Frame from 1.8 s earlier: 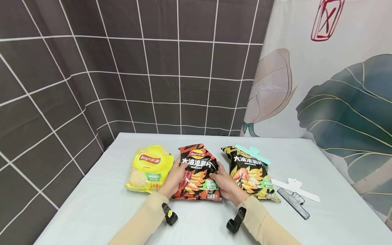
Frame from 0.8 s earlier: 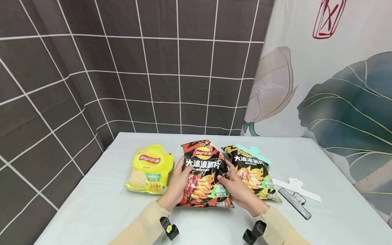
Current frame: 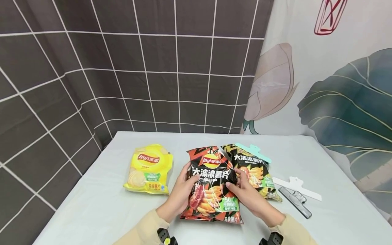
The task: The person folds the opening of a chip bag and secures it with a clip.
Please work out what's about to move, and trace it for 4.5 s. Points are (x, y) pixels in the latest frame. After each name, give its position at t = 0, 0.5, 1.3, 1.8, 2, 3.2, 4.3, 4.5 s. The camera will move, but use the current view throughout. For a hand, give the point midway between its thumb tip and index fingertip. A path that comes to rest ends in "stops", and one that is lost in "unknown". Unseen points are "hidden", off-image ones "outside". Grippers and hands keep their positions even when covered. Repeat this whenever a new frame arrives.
red and black chip bag: (212, 185) (213, 193) (215, 198) (214, 198) (214, 198) (213, 200) stops
left hand: (197, 167) (199, 175) (204, 180) (199, 174) (195, 169) (211, 157) (217, 164) (217, 164)
right hand: (233, 176) (234, 182) (235, 185) (237, 184) (236, 184) (235, 184) (235, 190) (235, 190)

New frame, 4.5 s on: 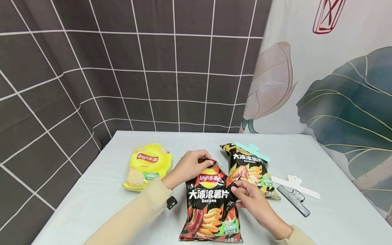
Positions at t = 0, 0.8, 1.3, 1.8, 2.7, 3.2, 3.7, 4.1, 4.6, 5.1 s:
left hand: (216, 163) (215, 164) (213, 166) (211, 169) (210, 169) (212, 170) stops
right hand: (234, 189) (232, 188) (231, 191) (230, 192) (230, 191) (231, 191) (231, 191) (233, 189) (248, 183) (261, 178)

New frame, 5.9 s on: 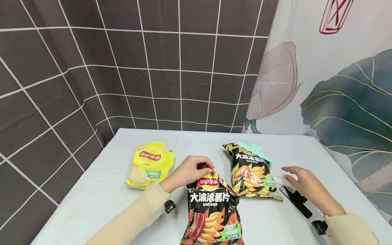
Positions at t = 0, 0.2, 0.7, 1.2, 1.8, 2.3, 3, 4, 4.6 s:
white bag clip: (293, 186) (293, 186) (294, 186) (294, 186) (295, 186) (295, 187) (296, 185) (288, 179) (271, 181)
right hand: (287, 175) (292, 176) (297, 178) (297, 180) (298, 180) (297, 180) (300, 178) (290, 172) (273, 170)

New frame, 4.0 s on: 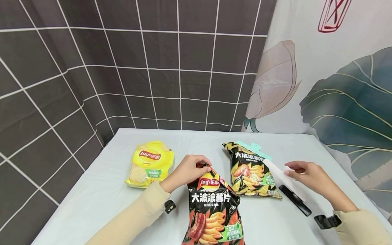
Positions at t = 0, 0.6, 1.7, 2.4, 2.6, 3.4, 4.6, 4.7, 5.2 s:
white bag clip: (286, 177) (269, 179) (247, 179) (237, 181) (235, 181) (232, 182) (227, 184) stops
right hand: (289, 171) (272, 168) (250, 171) (241, 172) (239, 172) (236, 173) (231, 174) stops

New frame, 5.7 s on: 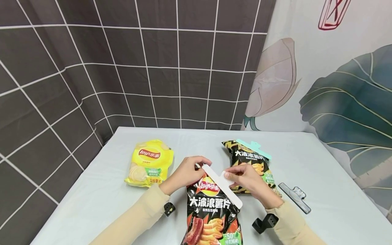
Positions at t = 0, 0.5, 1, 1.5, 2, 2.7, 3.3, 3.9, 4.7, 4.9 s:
red and black chip bag: (211, 210) (211, 210) (211, 210) (211, 209) (212, 211) (212, 207) (211, 201) (210, 192) (206, 169) (205, 164)
white bag clip: (223, 184) (222, 186) (222, 185) (221, 186) (220, 187) (220, 183) (222, 176) (222, 166) (217, 146) (216, 142)
left hand: (210, 169) (210, 169) (211, 169) (210, 169) (209, 171) (203, 166) (193, 163) (201, 162) (195, 148) (194, 145)
right hand: (227, 175) (225, 175) (226, 177) (230, 188) (230, 193) (231, 188) (232, 182) (233, 171) (227, 152) (226, 149)

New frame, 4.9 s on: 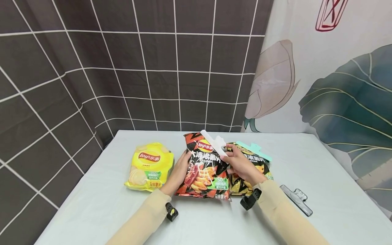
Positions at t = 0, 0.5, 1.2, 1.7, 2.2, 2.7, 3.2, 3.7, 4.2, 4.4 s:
white bag clip: (216, 144) (214, 144) (211, 146) (211, 149) (210, 150) stops
left hand: (194, 148) (193, 147) (191, 149) (191, 152) (193, 152) (194, 153) (190, 151) (170, 143) (147, 144) (141, 147)
right hand: (225, 151) (223, 148) (222, 151) (221, 154) (218, 158) (217, 157) (207, 152) (187, 149) (178, 155) (176, 159)

